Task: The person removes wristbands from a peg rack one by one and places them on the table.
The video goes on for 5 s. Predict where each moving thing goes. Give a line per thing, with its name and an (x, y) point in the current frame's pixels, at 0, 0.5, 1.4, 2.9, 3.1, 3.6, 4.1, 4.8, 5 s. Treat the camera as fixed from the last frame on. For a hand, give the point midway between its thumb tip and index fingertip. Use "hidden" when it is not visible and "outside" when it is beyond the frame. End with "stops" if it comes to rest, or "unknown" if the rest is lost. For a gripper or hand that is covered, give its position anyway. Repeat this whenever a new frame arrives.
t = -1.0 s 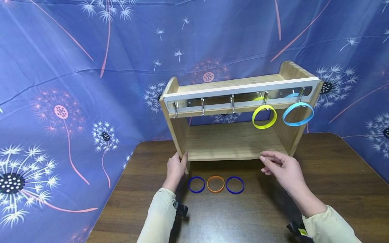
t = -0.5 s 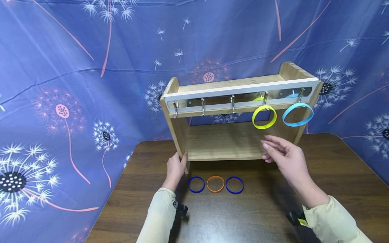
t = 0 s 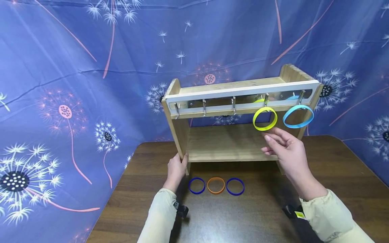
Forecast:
yellow silicone wristband: (265, 119) (265, 119) (266, 119) (260, 139) (260, 144) (260, 156) (260, 165) (257, 176) (255, 179)
right hand: (273, 133) (273, 131) (279, 130) (275, 148) (275, 153) (274, 165) (274, 173) (271, 183) (270, 185)

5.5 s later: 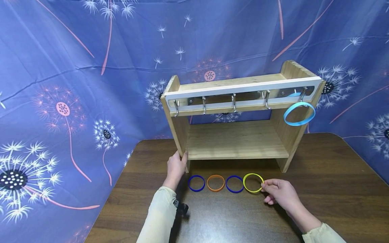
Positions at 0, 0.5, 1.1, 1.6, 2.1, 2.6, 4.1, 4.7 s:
right hand: (267, 187) (269, 190) (273, 185) (280, 171) (297, 152) (309, 133) (313, 126) (318, 124)

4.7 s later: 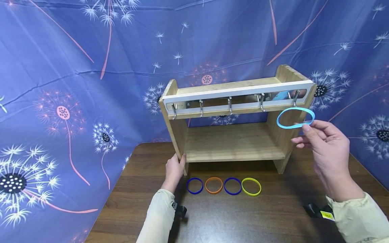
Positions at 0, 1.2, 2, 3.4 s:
light blue silicone wristband: (295, 117) (279, 157) (274, 173) (272, 186)
right hand: (311, 125) (296, 162) (289, 177) (285, 192)

